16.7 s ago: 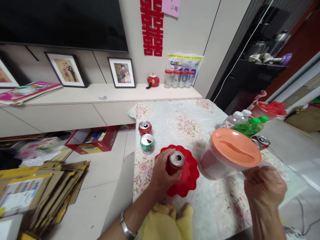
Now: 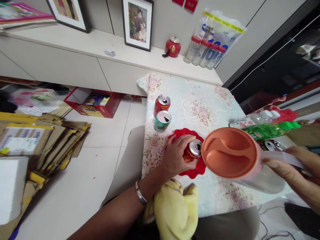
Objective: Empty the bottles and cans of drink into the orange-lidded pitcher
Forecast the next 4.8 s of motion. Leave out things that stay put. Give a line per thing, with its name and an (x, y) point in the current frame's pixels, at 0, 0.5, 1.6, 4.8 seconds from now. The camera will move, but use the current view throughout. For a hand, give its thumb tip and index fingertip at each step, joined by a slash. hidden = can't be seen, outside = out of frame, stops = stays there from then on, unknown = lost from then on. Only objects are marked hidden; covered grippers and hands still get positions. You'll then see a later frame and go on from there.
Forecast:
orange-lidded clear pitcher: (240, 159) (245, 157) (306, 180) (244, 163)
right hand: (267, 166)/(270, 165) (282, 155)/(287, 172) outside (280, 170)/(278, 170)

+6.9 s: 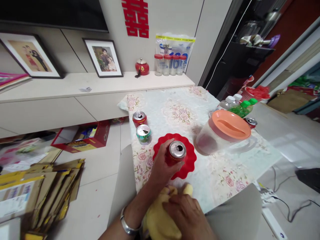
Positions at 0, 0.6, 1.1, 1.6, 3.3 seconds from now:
orange-lidded clear pitcher: (222, 134) (222, 134) (222, 134) (222, 134) (264, 155)
red drink can: (175, 153) (172, 154) (182, 162) (184, 168) (174, 151)
yellow cloth: (163, 217) (191, 203) (200, 179) (191, 191) (202, 194)
left hand: (182, 161)/(174, 140) (178, 163)/(170, 142) (185, 173)/(179, 148) (189, 176)/(183, 153) (188, 192)/(198, 188)
right hand: (163, 230)/(164, 207) (219, 201)/(213, 202) (209, 173)/(206, 168) (193, 173)/(193, 172) (309, 159)/(292, 152)

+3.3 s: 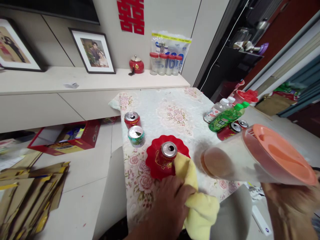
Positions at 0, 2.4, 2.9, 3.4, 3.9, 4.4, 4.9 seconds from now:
orange-lidded clear pitcher: (258, 159) (224, 135) (214, 135) stops
red drink can: (167, 154) (167, 154) (167, 154) (167, 154) (169, 154) (178, 166) (177, 165)
yellow cloth: (197, 200) hidden (193, 207) (198, 209) (193, 206) (184, 206) (180, 212)
right hand: (299, 163)/(283, 155) (257, 138)/(251, 152) (240, 139)/(235, 147) (217, 180)/(217, 175) (209, 186)/(206, 183) (193, 165)/(181, 158) (189, 176)/(181, 169)

